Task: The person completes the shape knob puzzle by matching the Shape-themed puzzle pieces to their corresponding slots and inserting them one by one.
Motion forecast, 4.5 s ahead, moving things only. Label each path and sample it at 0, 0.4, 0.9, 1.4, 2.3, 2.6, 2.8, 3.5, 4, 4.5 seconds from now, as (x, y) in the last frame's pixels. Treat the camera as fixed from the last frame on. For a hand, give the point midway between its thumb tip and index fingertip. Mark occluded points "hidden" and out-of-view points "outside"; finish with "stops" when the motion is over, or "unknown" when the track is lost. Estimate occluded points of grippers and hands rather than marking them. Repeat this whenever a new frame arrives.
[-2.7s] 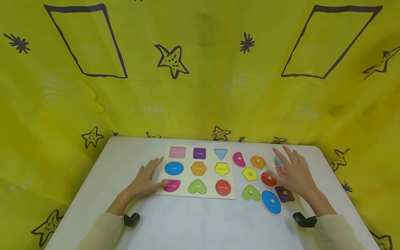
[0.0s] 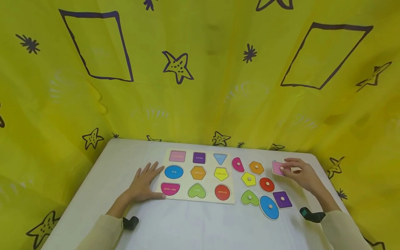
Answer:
pink rectangle puzzle piece: (281, 168) (268, 157) (243, 150) (214, 149) (181, 155) (178, 157) stops
right hand: (284, 169) (272, 158) (246, 151) (217, 151) (184, 155) (181, 157) (180, 157) (179, 157) (189, 153) (223, 158)

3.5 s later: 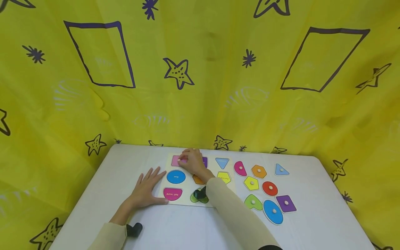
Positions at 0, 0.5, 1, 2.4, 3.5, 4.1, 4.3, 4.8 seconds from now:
purple square puzzle piece: (286, 203) (286, 203) (286, 203) (286, 203) (286, 203) (291, 196) (290, 190) (280, 172)
right hand: (181, 161) (190, 157) (225, 162) (286, 201) (287, 202) (293, 195) (293, 188) (283, 171)

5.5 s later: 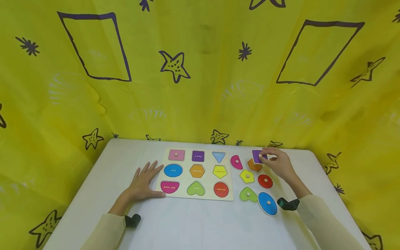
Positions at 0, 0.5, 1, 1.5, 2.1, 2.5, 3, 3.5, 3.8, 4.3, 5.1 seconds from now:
purple square puzzle piece: (260, 157) (243, 151) (219, 149) (203, 152) (199, 156) stops
right hand: (263, 156) (246, 150) (222, 149) (205, 153) (201, 156) (200, 156) (200, 156) (204, 152) (216, 150) (245, 150) (278, 157)

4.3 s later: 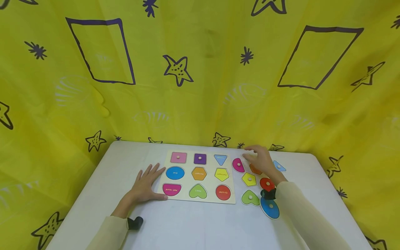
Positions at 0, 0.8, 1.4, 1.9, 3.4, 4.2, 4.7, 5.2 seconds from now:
light blue triangle puzzle piece: (279, 167) (279, 167) (279, 166) (278, 166) (267, 156) (239, 150) (226, 154) (221, 157)
right hand: (247, 153) (279, 160) (281, 164) (282, 167) (272, 156) (243, 150) (230, 153) (225, 157)

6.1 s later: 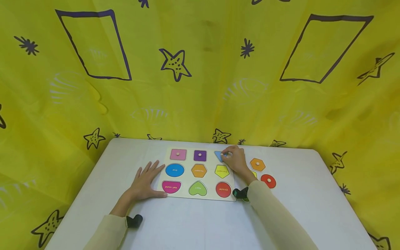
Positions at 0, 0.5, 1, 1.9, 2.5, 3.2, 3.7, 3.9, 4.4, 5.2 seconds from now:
blue oval puzzle piece: (270, 205) (270, 205) (270, 205) (270, 205) (270, 205) (270, 205) (271, 203) (271, 203) (272, 198) (254, 175)
right hand: (225, 156) (224, 156) (228, 151) (257, 160) (273, 190) (274, 202) (274, 203) (274, 203) (275, 196) (258, 173)

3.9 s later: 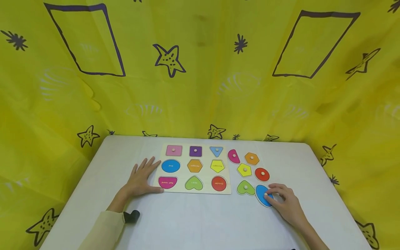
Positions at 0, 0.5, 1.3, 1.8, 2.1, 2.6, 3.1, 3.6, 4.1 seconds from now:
blue oval puzzle piece: (264, 195) (265, 190) (249, 168) (232, 156) (218, 152) (199, 151) (182, 156) (172, 163) (171, 166)
right hand: (268, 196) (269, 189) (252, 167) (234, 155) (221, 151) (202, 151) (184, 155) (176, 163) (173, 166)

